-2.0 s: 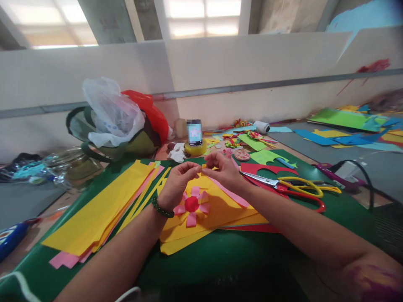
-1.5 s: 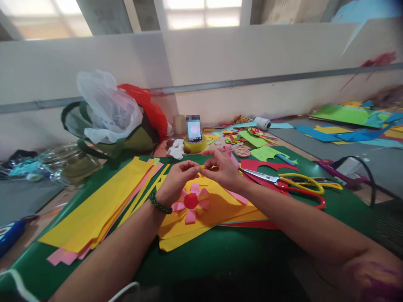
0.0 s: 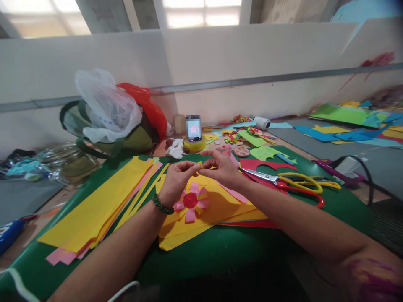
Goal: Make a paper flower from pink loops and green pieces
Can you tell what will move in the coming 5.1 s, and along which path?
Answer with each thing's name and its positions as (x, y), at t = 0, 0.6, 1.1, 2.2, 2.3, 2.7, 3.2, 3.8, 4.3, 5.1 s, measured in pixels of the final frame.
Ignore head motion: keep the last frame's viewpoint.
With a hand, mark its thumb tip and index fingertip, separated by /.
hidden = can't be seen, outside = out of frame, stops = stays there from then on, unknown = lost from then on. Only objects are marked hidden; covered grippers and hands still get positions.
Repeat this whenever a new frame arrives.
small yellow paper loop: (201, 166) (201, 166) (201, 166) (199, 163) (199, 163) (181, 176) (197, 172) (191, 177) (190, 186) (188, 200)
pink hot glue gun: (227, 150) (227, 150) (227, 150) (227, 150) (227, 150) (227, 150) (227, 150) (227, 150) (228, 153) (210, 178)
left hand: (207, 166)/(200, 170) (207, 168)/(202, 169) (207, 166)/(201, 172) (202, 163)/(199, 167) (201, 163)/(197, 166) (175, 181)/(179, 182) (199, 175)/(199, 178) (194, 182)/(192, 184) unknown
right hand: (197, 171)/(200, 156) (198, 171)/(201, 156) (198, 171)/(200, 157) (201, 168)/(202, 156) (203, 165)/(204, 154) (205, 179)/(201, 170) (202, 177)/(198, 165) (218, 170)/(231, 173) (226, 158)/(231, 162) (208, 191)/(231, 183)

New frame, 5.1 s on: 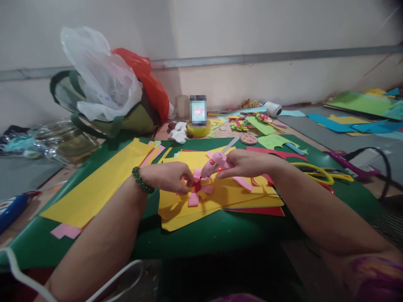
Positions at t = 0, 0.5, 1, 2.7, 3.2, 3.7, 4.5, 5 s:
small yellow paper loop: (191, 185) (192, 185) (192, 184) (193, 184) (197, 157) (204, 154) (190, 171) (191, 174)
pink hot glue gun: (215, 164) (215, 164) (216, 163) hidden (238, 137) stops
left hand: (186, 191)/(189, 194) (186, 191)/(192, 192) (187, 190)/(192, 192) (189, 190)/(189, 193) (200, 162)/(197, 163) (209, 162)/(205, 165) (185, 172)/(189, 171) (191, 182)/(193, 167)

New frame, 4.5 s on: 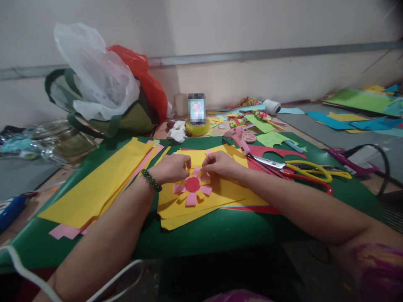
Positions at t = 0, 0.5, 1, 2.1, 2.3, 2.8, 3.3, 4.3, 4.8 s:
pink and yellow paper flower: (192, 185) (193, 186) (193, 187) (192, 188) (192, 188) (192, 190) (211, 164) hidden (106, 104)
left hand: (184, 171)/(188, 170) (191, 181)/(193, 166) (191, 181)/(193, 165) (191, 182)/(193, 166) (191, 183)/(193, 167) (190, 170)/(187, 167) (195, 147)/(192, 137) (198, 148)/(195, 138) (129, 121)/(122, 115)
right hand: (203, 170)/(204, 169) (202, 173)/(203, 172) (204, 172)/(203, 171) (198, 167)/(199, 158) (201, 163)/(208, 166) (206, 146)/(207, 145) (201, 150)/(201, 139) unknown

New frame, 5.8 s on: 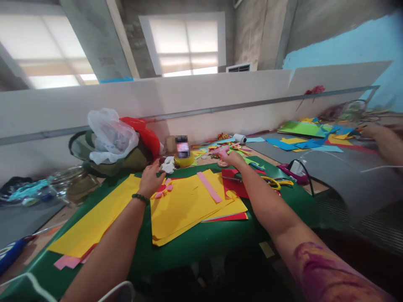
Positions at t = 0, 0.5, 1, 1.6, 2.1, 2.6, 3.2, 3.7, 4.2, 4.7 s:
pink hot glue gun: (222, 153) (209, 144) (208, 144) (208, 145) (218, 143) (207, 157) (202, 162) (215, 150) (215, 160) (214, 160)
long pink paper strip: (210, 187) (210, 187) (210, 187) (210, 187) (210, 187) (210, 187) (210, 187) (205, 187) (197, 174) (203, 168)
left hand: (166, 175)/(163, 168) (208, 162)/(204, 159) (177, 156)/(172, 161) (203, 177)/(203, 171) (182, 159)/(177, 167) (176, 148)/(177, 162) (188, 165)/(182, 173) (195, 179)/(192, 181) (190, 167)/(187, 169) (194, 160)/(189, 168)
right hand: (221, 159)/(225, 160) (209, 154)/(212, 158) unknown

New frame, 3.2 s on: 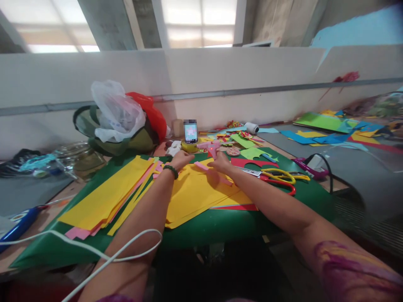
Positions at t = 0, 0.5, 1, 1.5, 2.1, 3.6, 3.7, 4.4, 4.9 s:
pink hot glue gun: (211, 148) (226, 136) (224, 147) (225, 147) stops
long pink paper strip: (213, 174) (214, 173) (209, 160) (217, 152) (208, 165) (230, 153) (225, 155) (215, 173) (215, 173)
left hand: (196, 150)/(189, 158) (201, 165)/(198, 166) (198, 152)/(195, 153) (204, 144)/(198, 153) (185, 132)/(183, 143) (193, 145)/(187, 151) unknown
right hand: (208, 165)/(212, 158) (221, 145)/(222, 147) (222, 154)/(227, 154) (208, 149)/(215, 154) (200, 161)/(200, 164) (218, 138)/(218, 145) (215, 143)/(217, 150) (203, 155)/(205, 153) (206, 154)/(206, 148)

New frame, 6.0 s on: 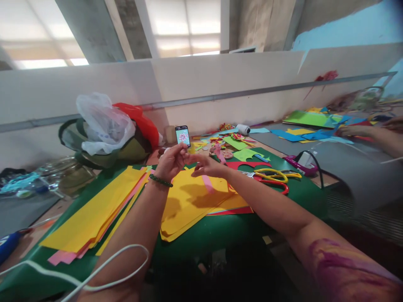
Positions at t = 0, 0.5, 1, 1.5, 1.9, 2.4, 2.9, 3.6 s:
short yellow paper strip: (191, 152) (198, 168) (196, 170) (195, 155) (195, 172) (195, 161) (192, 153) (189, 154)
right hand: (193, 175)/(187, 165) (199, 167)/(199, 169) (206, 172)/(204, 173) (200, 170)/(195, 165) (203, 174)/(201, 174) (209, 159)/(206, 161) (193, 160)/(188, 151) (187, 170)/(191, 170)

